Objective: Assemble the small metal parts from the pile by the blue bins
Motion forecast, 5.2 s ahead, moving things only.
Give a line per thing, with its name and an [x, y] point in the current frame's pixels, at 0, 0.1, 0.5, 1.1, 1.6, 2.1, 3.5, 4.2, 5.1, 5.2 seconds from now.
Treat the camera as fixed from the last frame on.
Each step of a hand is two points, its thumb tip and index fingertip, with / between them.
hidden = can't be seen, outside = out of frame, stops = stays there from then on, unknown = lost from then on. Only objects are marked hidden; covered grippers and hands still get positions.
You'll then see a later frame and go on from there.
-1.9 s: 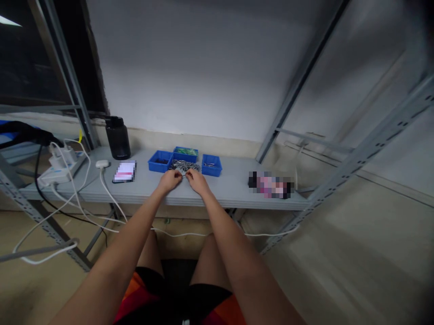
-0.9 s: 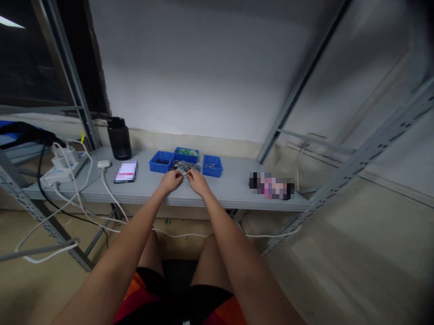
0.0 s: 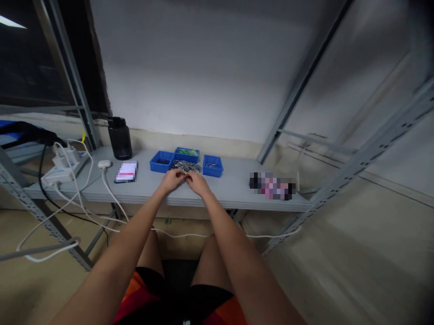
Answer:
left hand: [185, 176]/[186, 176] [183, 175]/[184, 175] [184, 176]/[185, 178] [170, 157]/[168, 158] [182, 177]/[182, 178] [181, 177]/[181, 177] [182, 177]/[181, 177] [182, 176]/[182, 176] [186, 174]/[186, 175] [186, 175]/[187, 176]
right hand: [187, 178]/[184, 179] [187, 177]/[185, 178] [189, 174]/[186, 173] [189, 177]/[189, 177] [188, 177]/[189, 177] [189, 177]/[190, 174] [196, 172]/[197, 171] [193, 174]/[187, 172] [188, 175]/[186, 175] [187, 176]/[184, 176]

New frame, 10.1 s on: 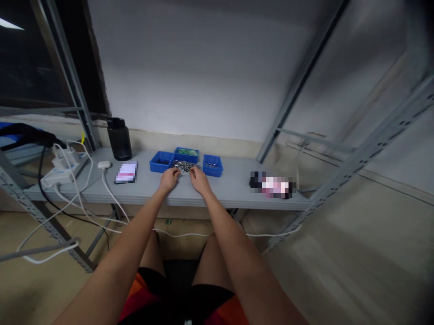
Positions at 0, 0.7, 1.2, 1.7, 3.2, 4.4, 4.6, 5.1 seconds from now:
right hand: [190, 173]/[187, 172] [195, 172]/[192, 167] [201, 173]/[209, 162] [201, 174]/[205, 165] [196, 171]/[196, 167] [189, 176]/[187, 177] [192, 174]/[189, 170] [190, 174]/[187, 175]

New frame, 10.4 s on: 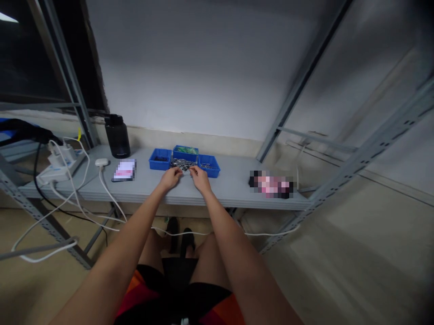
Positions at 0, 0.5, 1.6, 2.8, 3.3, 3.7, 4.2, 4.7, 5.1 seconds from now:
left hand: [182, 174]/[183, 175] [180, 169]/[181, 170] [181, 171]/[183, 172] [177, 171]/[179, 167] [176, 171]/[179, 168] [177, 172]/[180, 169] stops
right hand: [190, 169]/[187, 170] [185, 177]/[183, 178] [191, 168]/[190, 169] [193, 168]/[197, 158] [183, 176]/[183, 173] [183, 174]/[182, 171] [187, 173]/[185, 173] [183, 172]/[180, 172] [184, 172]/[182, 171]

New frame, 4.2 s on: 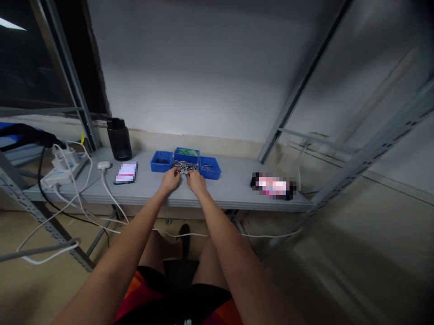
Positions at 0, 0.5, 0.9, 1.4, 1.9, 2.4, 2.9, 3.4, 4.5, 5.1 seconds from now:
left hand: [178, 174]/[181, 172] [182, 173]/[184, 175] [180, 173]/[183, 173] [178, 171]/[179, 172] [183, 176]/[183, 175] [184, 177]/[185, 176] [184, 180]/[185, 181] [181, 174]/[183, 173] [183, 175]/[185, 176] [173, 161]/[174, 161]

